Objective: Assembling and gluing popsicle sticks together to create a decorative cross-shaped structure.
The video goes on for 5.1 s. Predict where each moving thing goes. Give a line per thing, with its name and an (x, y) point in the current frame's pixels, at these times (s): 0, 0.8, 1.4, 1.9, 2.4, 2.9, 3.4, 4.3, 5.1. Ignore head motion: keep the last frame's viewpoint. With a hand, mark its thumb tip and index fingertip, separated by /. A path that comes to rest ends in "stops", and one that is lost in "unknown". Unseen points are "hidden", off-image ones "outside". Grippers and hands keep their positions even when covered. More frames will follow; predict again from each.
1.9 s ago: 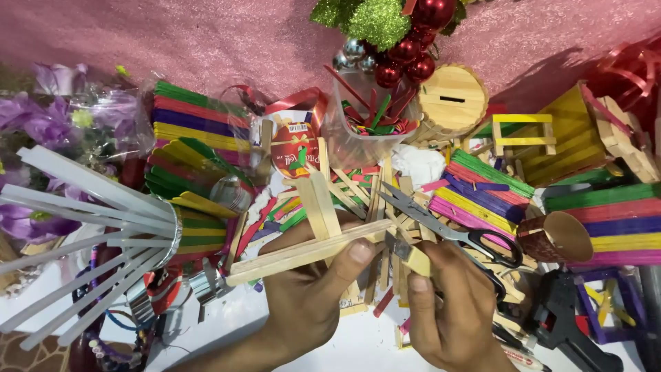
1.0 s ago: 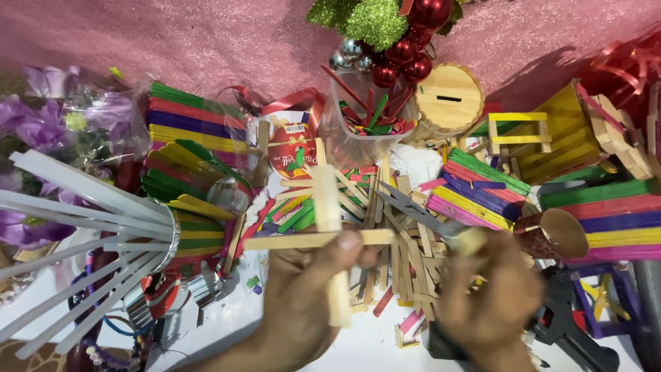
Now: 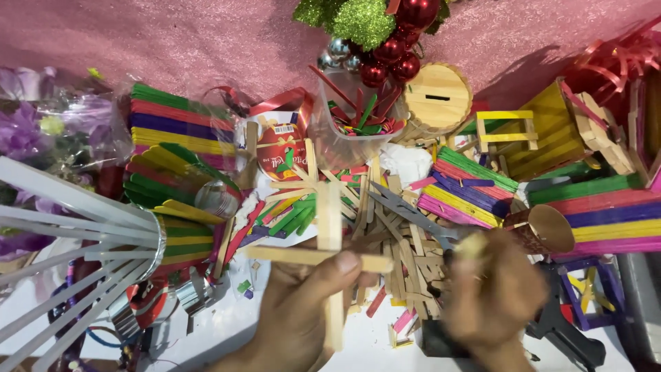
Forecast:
popsicle stick cross: (329, 258) (340, 246) (345, 255) (322, 254) (328, 269) (323, 270) (325, 268) (326, 237) (331, 243)
yellow utility knife: (469, 249) (432, 269) (424, 282) (502, 236) (419, 317) (418, 314) (417, 307) (525, 231) (433, 293)
left hand: (349, 257)/(359, 249) (361, 247)/(374, 258) (363, 259)/(386, 265) (338, 260)/(368, 267) (363, 284)/(366, 260) (357, 286)/(362, 269) (350, 280)/(359, 269) (342, 235)/(357, 245) (348, 245)/(358, 264)
right hand: (468, 257)/(481, 238) (434, 277)/(429, 254) (427, 285)/(421, 273) (503, 246)/(486, 243) (424, 324)/(409, 303) (423, 320)/(405, 308) (420, 315)/(410, 294) (509, 252)/(505, 210) (415, 295)/(424, 264)

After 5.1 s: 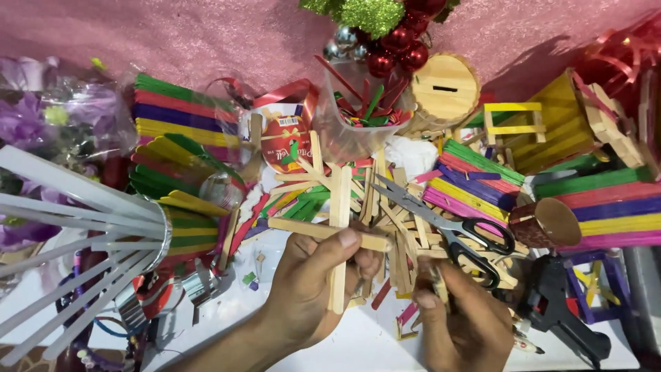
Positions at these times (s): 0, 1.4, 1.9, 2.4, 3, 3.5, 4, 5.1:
popsicle stick cross: (338, 235) (346, 256) (349, 259) (332, 256) (334, 281) (402, 249) (410, 257) (386, 277)
yellow utility knife: (440, 285) (432, 297) (431, 292) (476, 263) (451, 306) (518, 256) (498, 269) (483, 276)
left hand: (355, 237)/(365, 255) (359, 253)/(356, 284) (367, 259)/(372, 284) (346, 258)/(349, 294) (380, 293)/(382, 274) (398, 270)/(401, 244) (386, 259)/(395, 253) (400, 319)/(392, 239)
right hand: (421, 286)/(431, 257) (432, 302)/(422, 275) (436, 298)/(426, 274) (473, 273)/(461, 254) (453, 319)/(421, 298) (446, 262)/(433, 248) (441, 275)/(434, 256) (428, 287)/(429, 273)

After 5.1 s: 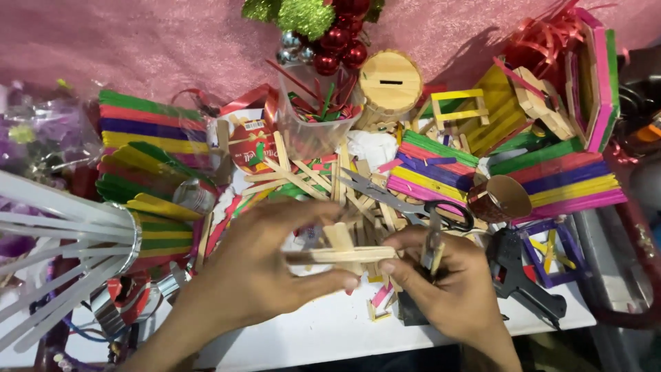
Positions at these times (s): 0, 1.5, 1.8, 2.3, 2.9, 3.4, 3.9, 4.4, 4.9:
popsicle stick cross: (345, 254) (290, 178) (291, 182) (295, 186) (301, 193) (304, 193) (303, 193) (304, 188) (305, 187)
yellow utility knife: (434, 246) (480, 215) (494, 214) (484, 211) (466, 200) (468, 198) (484, 206) (437, 181) (414, 182)
left hand: (355, 288)/(343, 217) (287, 175)/(291, 151) (289, 179)/(295, 151) (294, 184)/(298, 156) (302, 190)/(309, 165) (305, 193)/(312, 166) (303, 189)/(309, 159) (307, 192)/(310, 212) (306, 200)/(295, 199)
right hand: (386, 262)/(388, 249) (486, 228)/(460, 217) (510, 214)/(475, 231) (496, 221)/(461, 220) (470, 232)/(467, 184) (470, 236)/(468, 196) (490, 238)/(476, 192) (461, 195)/(459, 169) (440, 247)/(441, 207)

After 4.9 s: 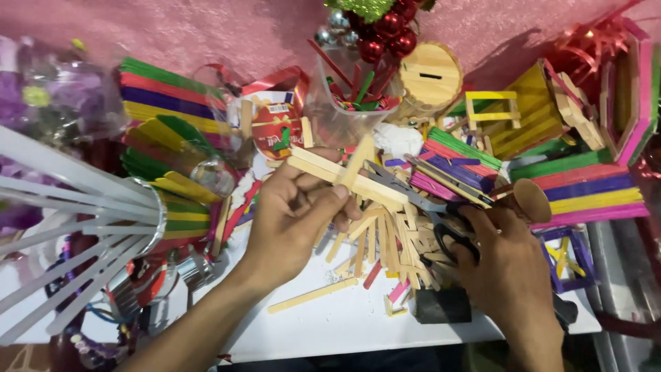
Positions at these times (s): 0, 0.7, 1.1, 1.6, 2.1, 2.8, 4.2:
popsicle stick cross: (347, 178) (335, 167) (371, 195) (421, 246) (426, 237) (400, 188) (376, 197)
left hand: (347, 192)/(335, 189) (338, 181)/(328, 153) (377, 221)/(371, 185) (400, 274)/(402, 222) (383, 242)/(388, 227) (384, 216)/(383, 204) (370, 205)/(368, 188)
right hand: (461, 247)/(466, 208) (541, 241)/(538, 251) (493, 263)/(487, 256) (445, 251)/(452, 239) (442, 246)/(451, 223) (422, 206)/(419, 198) (423, 195)/(414, 203)

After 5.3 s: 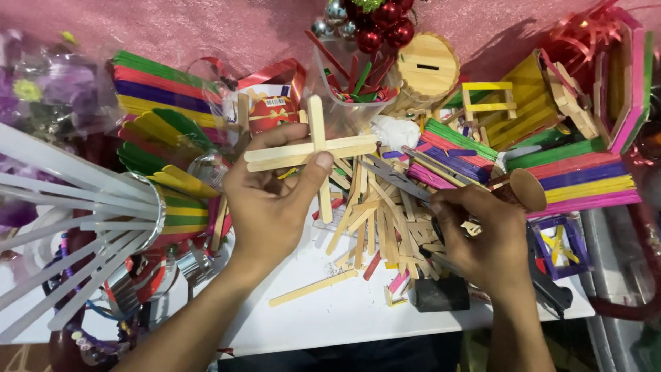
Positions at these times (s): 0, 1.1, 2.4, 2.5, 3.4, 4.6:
popsicle stick cross: (319, 152) (341, 170) (364, 191) (365, 193) (361, 194) (349, 188)
single plain popsicle stick: hidden (415, 244) (387, 219) (387, 221) (383, 224) (432, 197)
left hand: (323, 156)/(306, 133) (350, 176)/(335, 148) (372, 195)/(361, 174) (372, 197)/(362, 177) (371, 197)/(357, 181) (339, 170)/(339, 147)
right hand: (437, 207)/(433, 202) (422, 213)/(417, 209) (385, 200)/(411, 193) (387, 200)/(427, 201) (387, 213)/(416, 196) (434, 183)/(428, 177)

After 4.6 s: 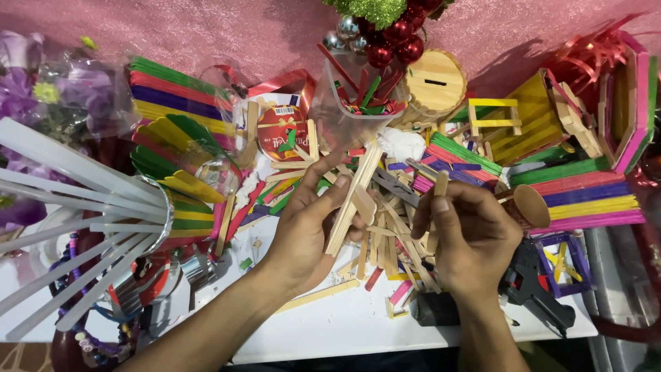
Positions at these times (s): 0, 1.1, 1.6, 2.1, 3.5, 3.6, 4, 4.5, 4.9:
popsicle stick cross: (354, 198) (342, 194) (342, 194) (342, 196) (346, 201) (337, 189) (329, 173) (329, 170) (338, 173)
single plain popsicle stick: (437, 212) (402, 231) (422, 222) (381, 262) stops
left hand: (345, 181)/(345, 157) (358, 194)/(337, 153) (358, 195)/(330, 148) (361, 197)/(325, 146) (369, 200)/(361, 184) (355, 189)/(343, 176) (337, 167)/(343, 154) (334, 164)/(338, 163) (339, 175)/(342, 190)
right hand: (439, 197)/(433, 191) (405, 212)/(397, 207) (422, 204)/(427, 181) (393, 217)/(396, 200) (501, 250)/(493, 247) (487, 254)/(480, 250) (397, 280)/(407, 257) (396, 264)/(396, 253) (389, 241)/(389, 237)

